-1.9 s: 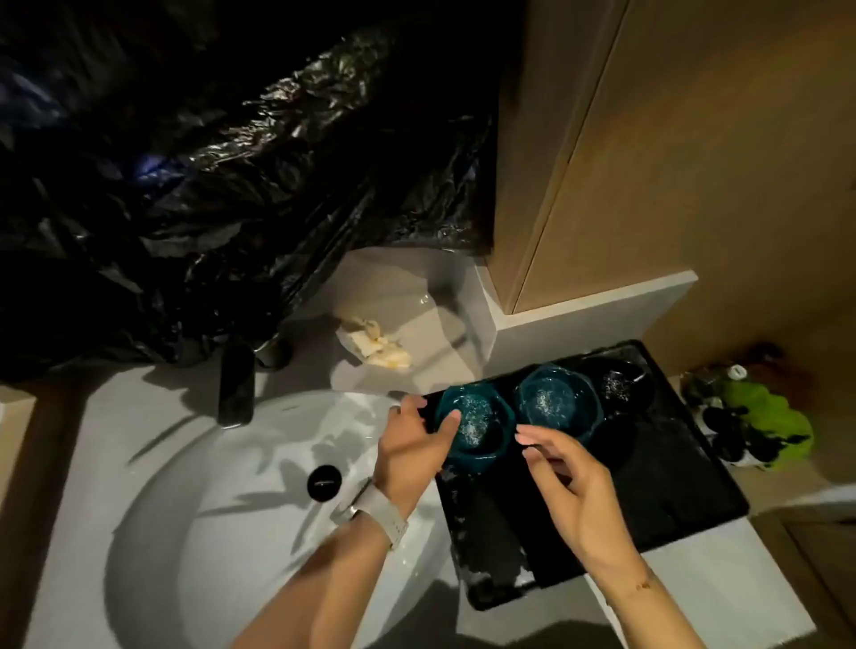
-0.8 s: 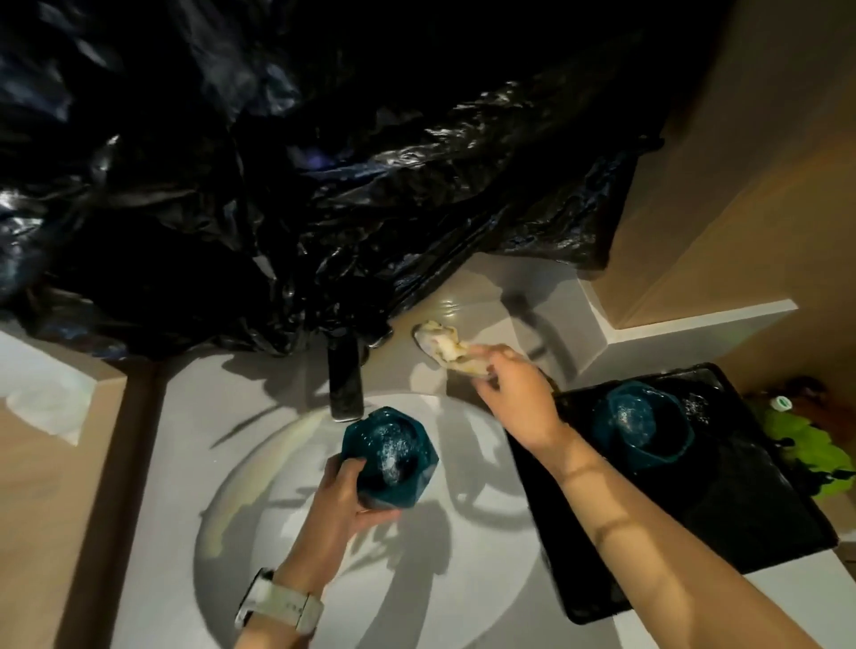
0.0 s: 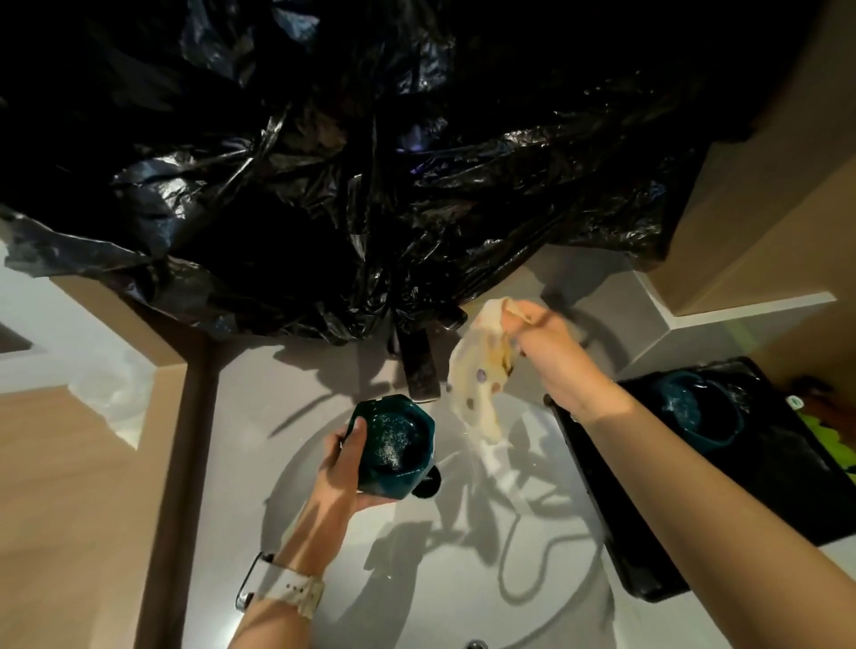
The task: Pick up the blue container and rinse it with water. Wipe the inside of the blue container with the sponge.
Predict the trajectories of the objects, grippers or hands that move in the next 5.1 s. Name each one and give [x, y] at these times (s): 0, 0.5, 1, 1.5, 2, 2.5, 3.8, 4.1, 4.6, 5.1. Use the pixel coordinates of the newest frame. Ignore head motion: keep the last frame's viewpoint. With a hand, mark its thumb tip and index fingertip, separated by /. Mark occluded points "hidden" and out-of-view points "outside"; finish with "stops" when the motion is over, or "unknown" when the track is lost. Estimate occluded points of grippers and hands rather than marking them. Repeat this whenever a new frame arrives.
teal faceted ceramic bowl: [392, 446] [375, 443] [401, 428] [405, 433] [407, 447] stops
cream polka-dot sponge cloth: [481, 368] [451, 335] [520, 448] [514, 495] [438, 419] [409, 457] [419, 440] [420, 436] [419, 449] [437, 440]
left hand: [365, 422]/[374, 427] [350, 419]/[353, 424] [390, 411]/[376, 395] [400, 410]/[384, 397] [390, 418]/[388, 417] [397, 417]/[393, 421] [394, 417]/[391, 412] stops
right hand: [496, 312]/[490, 329] [449, 302]/[460, 319] [530, 395]/[541, 424] [553, 440]/[542, 456] [434, 425]/[425, 413] [419, 467]/[428, 477] [419, 450]/[424, 458] [407, 455]/[423, 476] [432, 434]/[440, 467] [430, 423]/[432, 462]

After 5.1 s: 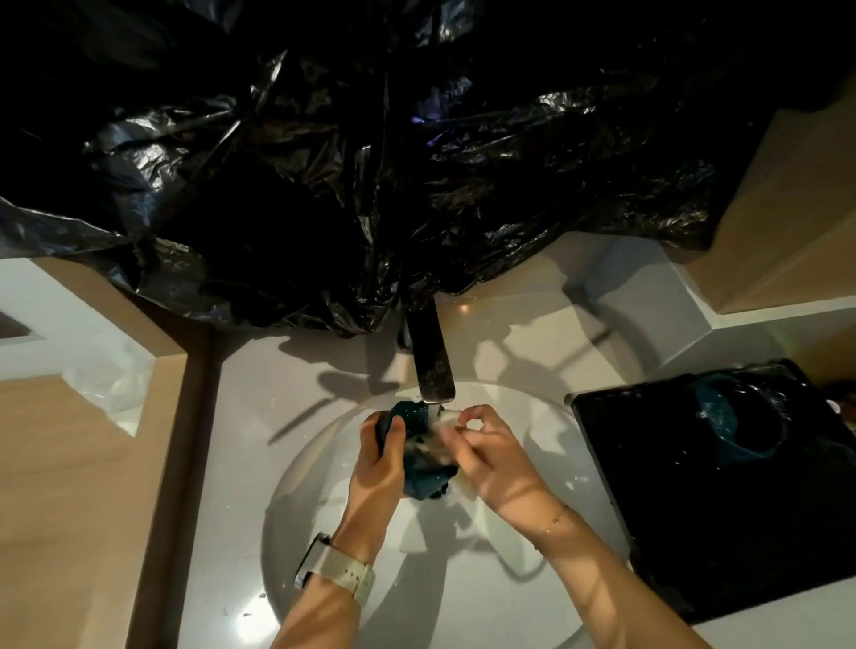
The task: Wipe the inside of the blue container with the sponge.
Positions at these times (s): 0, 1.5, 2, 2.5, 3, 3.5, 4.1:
teal faceted ceramic bowl: [420, 448] [412, 444] [414, 456] [401, 444] [417, 446] [415, 457] [411, 452]
cream polka-dot sponge cloth: [449, 444] [439, 445] [452, 439] [430, 457] [442, 428] [445, 465] [443, 440]
left hand: [397, 416]/[399, 409] [404, 433]/[395, 427] [402, 407]/[406, 420] [385, 416]/[386, 415] [400, 401]/[407, 410] [397, 426]/[402, 424] [402, 425]/[386, 414]
right hand: [443, 426]/[444, 467] [439, 416]/[416, 423] [455, 431]/[426, 436] [434, 440]/[401, 442] [439, 411]/[422, 422] [444, 453]/[419, 457] [428, 425]/[419, 436]

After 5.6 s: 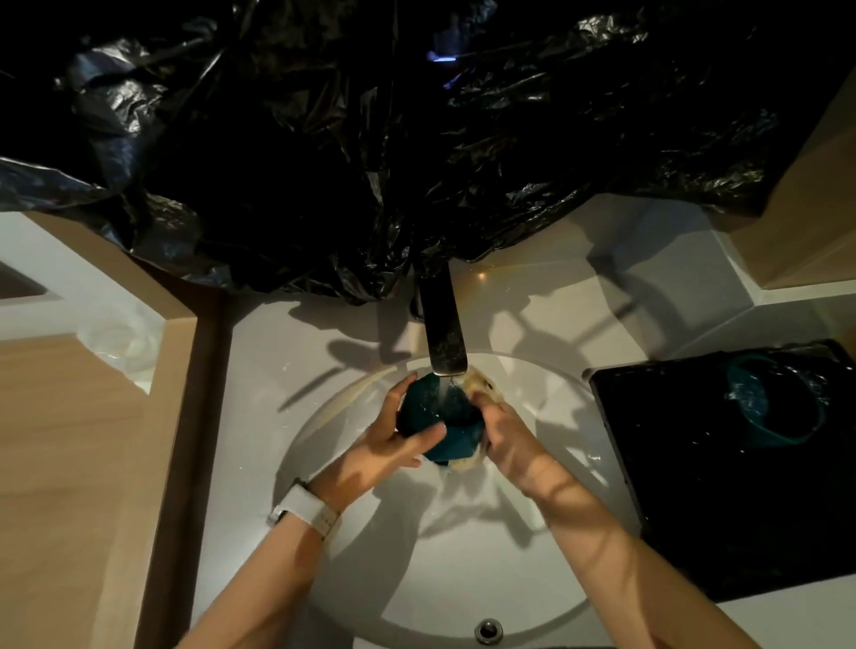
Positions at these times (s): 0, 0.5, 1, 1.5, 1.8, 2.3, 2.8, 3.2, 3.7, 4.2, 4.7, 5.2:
teal faceted ceramic bowl: [441, 419] [456, 426] [452, 432] [429, 426] [424, 438] [424, 433] [412, 432] [413, 426] [411, 425] [404, 419] [418, 427] [410, 416]
cream polka-dot sponge cloth: [479, 401] [475, 459] [487, 396] [458, 389] [447, 388] [435, 400] [422, 412] [420, 404] [447, 408] [444, 444] hidden hidden
left hand: [446, 429]/[427, 377] [460, 457]/[442, 422] [439, 400]/[455, 408] [416, 391]/[432, 398] [411, 402]/[426, 414] [410, 403]/[425, 418] [380, 406]/[413, 412] [385, 405]/[414, 404] [376, 400]/[406, 398] [383, 378]/[407, 393] [421, 405]/[420, 396] [406, 392]/[400, 385]
right hand: [467, 391]/[452, 397] [466, 388]/[449, 398] [496, 380]/[481, 387] [442, 399]/[433, 386] [429, 394]/[422, 394] [416, 376]/[425, 385] [418, 438]/[397, 411] [419, 422]/[401, 407] [441, 420]/[429, 407] [438, 444]/[429, 442] [449, 369]/[429, 373] [441, 374]/[422, 384]

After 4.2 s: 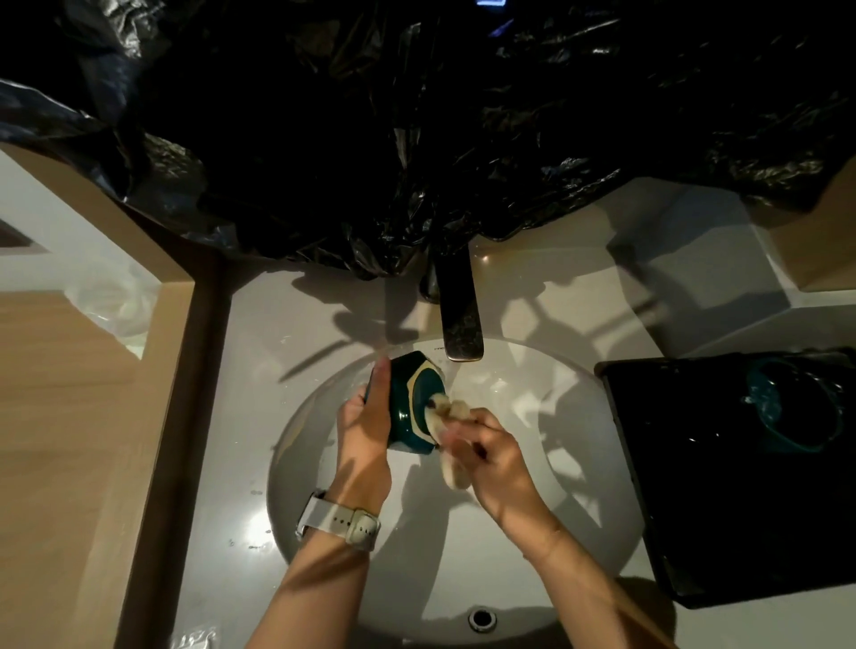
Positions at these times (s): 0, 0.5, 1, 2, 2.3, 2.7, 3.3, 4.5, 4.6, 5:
teal faceted ceramic bowl: [409, 403] [426, 413] [416, 400] [424, 411] [425, 425] [423, 419] [434, 404] stops
cream polka-dot sponge cloth: [449, 431] hidden hidden [452, 411] [452, 438] [445, 417] [455, 414] [457, 399] stops
left hand: [391, 359]/[414, 376] [432, 391]/[428, 380] [413, 375]/[407, 367] [403, 367]/[438, 386] [425, 382]/[429, 382] [401, 363]/[455, 399] [444, 368]/[441, 355] [413, 356]/[449, 372] [434, 358]/[457, 378] [416, 352]/[454, 378]
right hand: [443, 430]/[433, 427] [460, 354]/[440, 357] [451, 358]/[429, 367] [439, 381]/[419, 382] [438, 366]/[417, 392] [431, 385]/[420, 395] [445, 362]/[433, 377] [446, 365]/[432, 378] [445, 372]/[433, 388] [439, 370]/[431, 379]

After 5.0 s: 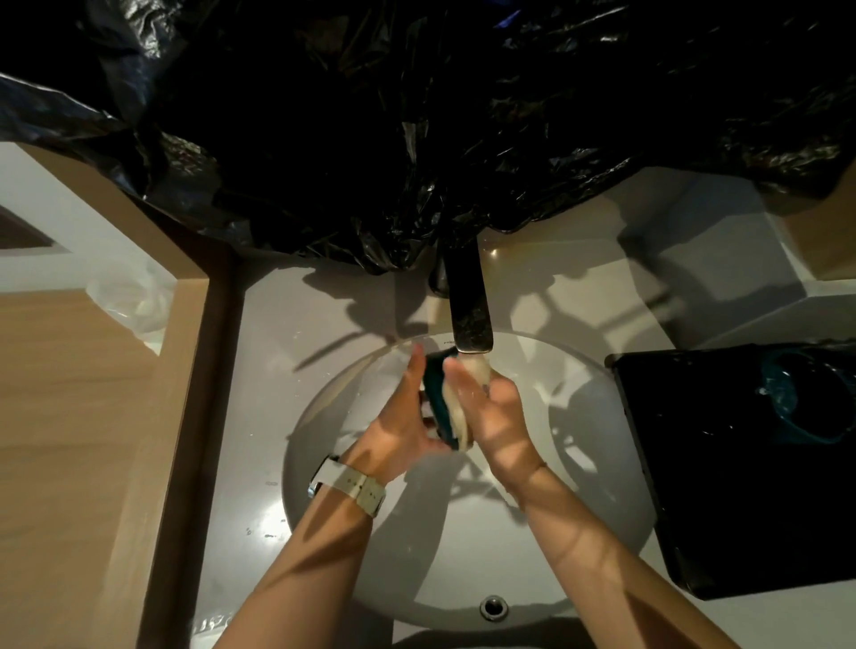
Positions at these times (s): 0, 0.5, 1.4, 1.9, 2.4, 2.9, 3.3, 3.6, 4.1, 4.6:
cream polka-dot sponge cloth: [467, 392] [455, 395] [460, 411] [493, 390] [457, 389] [446, 408] [453, 415] [458, 411] [448, 387] [461, 391]
left hand: [425, 345]/[463, 371] [419, 349]/[454, 372] [451, 379]/[440, 351] [420, 352]/[457, 363] [442, 359]/[479, 379] [428, 366]/[463, 385] [430, 363]/[455, 383] [420, 362]/[457, 380] [424, 363]/[451, 385] [435, 363]/[464, 380]
right hand: [449, 362]/[441, 372] [446, 366]/[431, 379] [459, 353]/[442, 375] [477, 376]/[482, 373] [464, 402]/[446, 387] [466, 422]/[447, 432] [460, 415]/[455, 425] [451, 399]/[439, 385] [451, 388]/[438, 386] [475, 400]/[459, 399]

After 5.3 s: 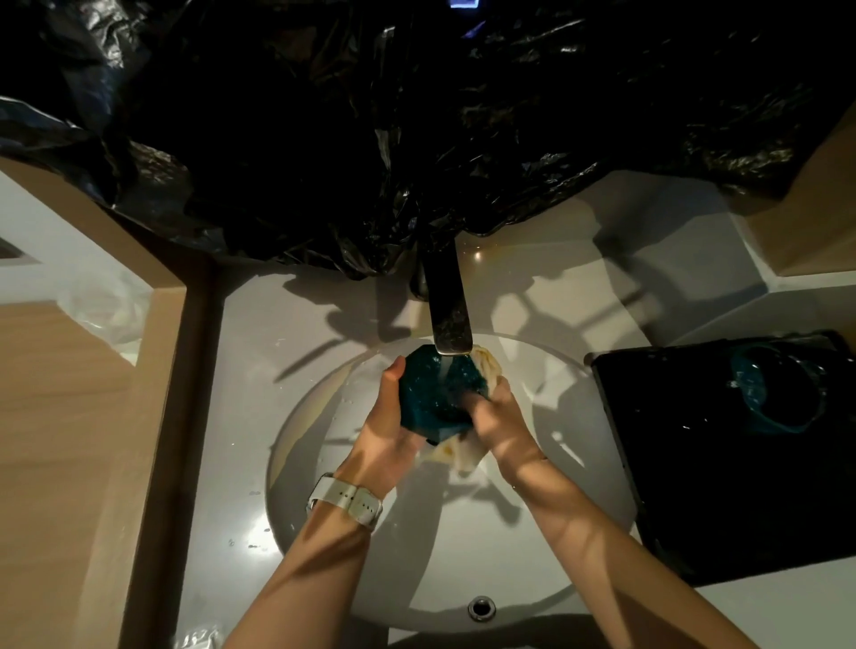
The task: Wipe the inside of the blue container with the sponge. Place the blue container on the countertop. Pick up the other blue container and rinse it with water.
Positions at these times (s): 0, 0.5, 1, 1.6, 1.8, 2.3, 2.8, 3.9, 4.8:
teal faceted ceramic bowl: [441, 393] [427, 392] [412, 380] [315, 348] [291, 328] [293, 315] stops
blue faceted ceramic bowl: [777, 387] [777, 387] [777, 387] [777, 387] [777, 387] [777, 387] [777, 387] [745, 375] [449, 382]
cream polka-dot sponge cloth: [483, 381] [486, 415] [495, 440] [474, 426] [451, 423] [446, 414] [611, 448] [751, 498] [519, 402]
left hand: [401, 359]/[441, 366] [431, 376]/[416, 351] [424, 407]/[416, 348] [274, 326]/[283, 337] [249, 304]/[258, 319] [246, 302]/[238, 310] [474, 438]/[494, 429] [709, 373]/[686, 376] [432, 388]/[434, 383]
right hand: [451, 393]/[465, 380] [474, 372]/[462, 381] [492, 406]/[482, 416] [452, 402]/[470, 427] [433, 408]/[451, 432] [434, 406]/[457, 424] [582, 465]/[594, 458] [733, 483]/[731, 483] [518, 406]/[512, 414]

